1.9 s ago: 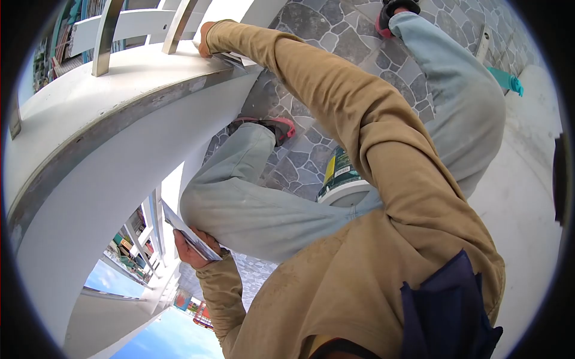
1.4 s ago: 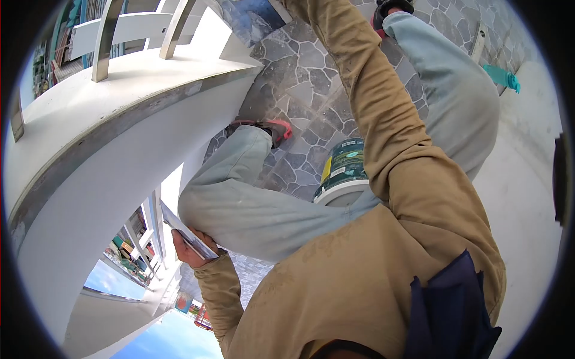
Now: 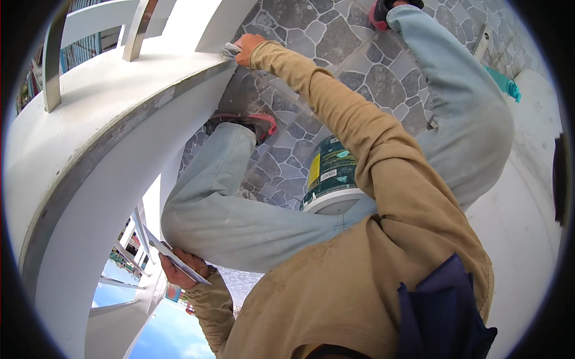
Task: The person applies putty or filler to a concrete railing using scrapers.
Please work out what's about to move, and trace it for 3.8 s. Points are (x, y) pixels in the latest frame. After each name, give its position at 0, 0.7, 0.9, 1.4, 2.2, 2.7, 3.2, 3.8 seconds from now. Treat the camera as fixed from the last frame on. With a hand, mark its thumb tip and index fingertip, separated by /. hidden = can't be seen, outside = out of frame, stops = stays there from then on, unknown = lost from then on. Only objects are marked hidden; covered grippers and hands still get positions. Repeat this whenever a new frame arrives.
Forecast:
wide metal putty scraper: (234, 51) (235, 47) (231, 51) (247, 41) (233, 46) (205, 53) (233, 47) (236, 47)
right hand: (241, 56)/(236, 49) (244, 53)/(239, 46) (241, 57)/(236, 48) (243, 41)/(236, 35) (241, 49)/(236, 42) (220, 56)/(212, 48) (243, 52)/(238, 45) (244, 52)/(242, 43)

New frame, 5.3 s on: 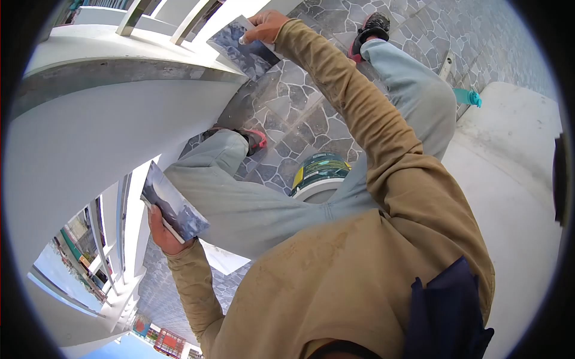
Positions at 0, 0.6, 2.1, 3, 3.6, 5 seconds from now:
wide metal putty scraper: (174, 203) (208, 232) (161, 228) (160, 234) stops
wide metal putty scraper: (243, 48) (201, 212) (254, 69) (254, 68) (250, 72) (257, 74)
left hand: (154, 208)/(159, 190) (177, 228)/(188, 209) (157, 219)/(149, 217) (155, 227)/(149, 224) stops
right hand: (245, 43)/(245, 38) (237, 194)/(203, 210) (253, 64)/(255, 58) (252, 63)/(253, 58) (247, 69)/(249, 62) (254, 72)/(258, 69)

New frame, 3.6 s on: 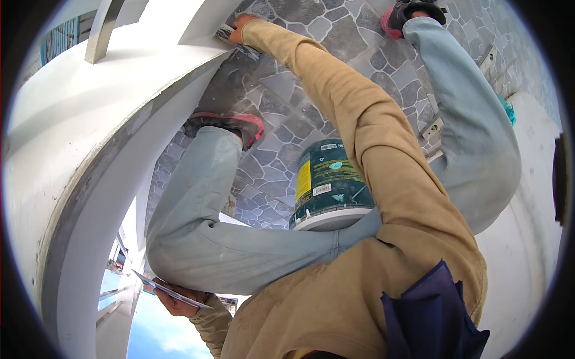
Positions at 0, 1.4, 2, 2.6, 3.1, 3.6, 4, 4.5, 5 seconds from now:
wide metal putty scraper: (236, 41) (247, 44) (245, 41) (242, 36) (237, 44) (241, 35) (236, 40) (226, 46) (192, 62)
right hand: (232, 39)/(234, 26) (242, 42)/(247, 35) (244, 36)/(249, 27) (235, 33)/(239, 25) (232, 40)/(231, 31) (235, 29)/(241, 19) (228, 37)/(233, 28) (219, 46)/(215, 33) (178, 67)/(172, 48)

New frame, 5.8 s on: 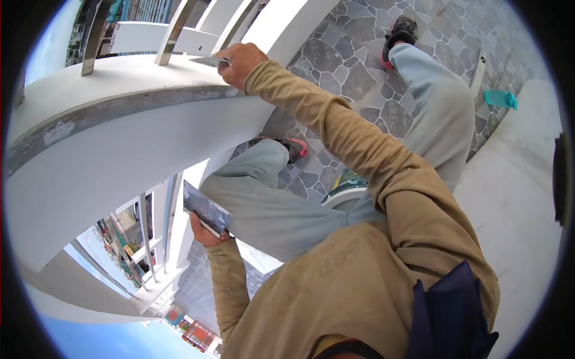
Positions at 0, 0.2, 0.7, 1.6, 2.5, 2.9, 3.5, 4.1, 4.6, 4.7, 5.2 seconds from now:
wide metal putty scraper: (210, 61) (210, 87) (229, 73) (221, 71) (218, 40) (220, 58) (209, 67) (208, 57) (228, 59) (230, 63) (190, 64)
right hand: (221, 67)/(213, 60) (225, 92)/(213, 84) (237, 78)/(241, 72) (225, 74)/(221, 68) (210, 38)/(218, 33) (211, 54)/(219, 45) (205, 64)/(206, 60) (218, 58)/(211, 51) (221, 56)/(221, 53) (222, 57)/(227, 52) (188, 60)/(194, 54)

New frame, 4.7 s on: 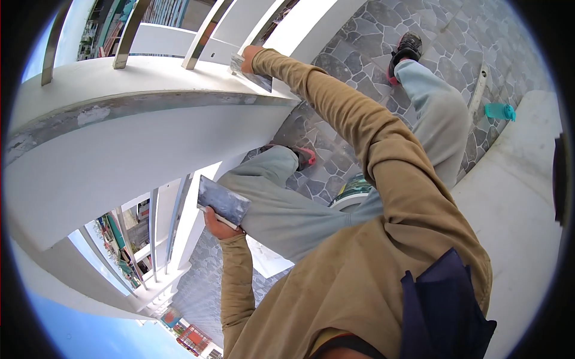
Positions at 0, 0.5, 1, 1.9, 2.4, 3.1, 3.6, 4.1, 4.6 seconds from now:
wide metal putty scraper: (223, 202) (223, 200) (223, 201) (223, 201) (219, 208) (225, 309) (259, 307) (270, 298) (272, 291)
wide metal putty scraper: (251, 73) (217, 71) (251, 84) (242, 78) (191, 89) (171, 245) (207, 264) (222, 244) (243, 236)
left hand: (207, 207)/(212, 194) (207, 207)/(212, 194) (207, 208)/(212, 194) (207, 210)/(211, 197) (205, 215)/(208, 203) (227, 313)/(223, 310) (262, 312)/(260, 310) (273, 304)/(270, 301) (272, 297)/(270, 292)
right hand: (244, 67)/(248, 62) (216, 66)/(221, 62) (245, 78)/(249, 75) (249, 85)/(250, 82) (174, 68)/(167, 72) (178, 243)/(170, 246) (204, 264)/(208, 264) (219, 243)/(219, 242) (238, 232)/(241, 234)

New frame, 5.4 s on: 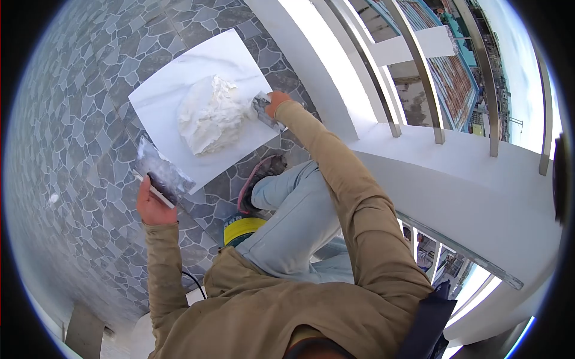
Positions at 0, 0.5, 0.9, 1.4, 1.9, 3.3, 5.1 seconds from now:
wide metal putty scraper: (162, 173) (206, 145) (180, 121) (177, 147) (241, 153) (395, 250) (385, 284)
wide metal putty scraper: (267, 110) (251, 101) (243, 100) (254, 98) (283, 119) (411, 244) (405, 300)
left hand: (148, 177)/(153, 166) (189, 144)/(192, 135) (163, 122)/(175, 113) (158, 151)/(167, 140) (218, 149)/(226, 146) (390, 244)/(400, 240) (389, 279)/(389, 276)
right hand: (266, 107)/(265, 100) (254, 100)/(248, 91) (265, 100)/(241, 96) (258, 105)/(248, 104) (290, 128)/(274, 116) (412, 257)/(417, 248) (396, 300)/(413, 296)

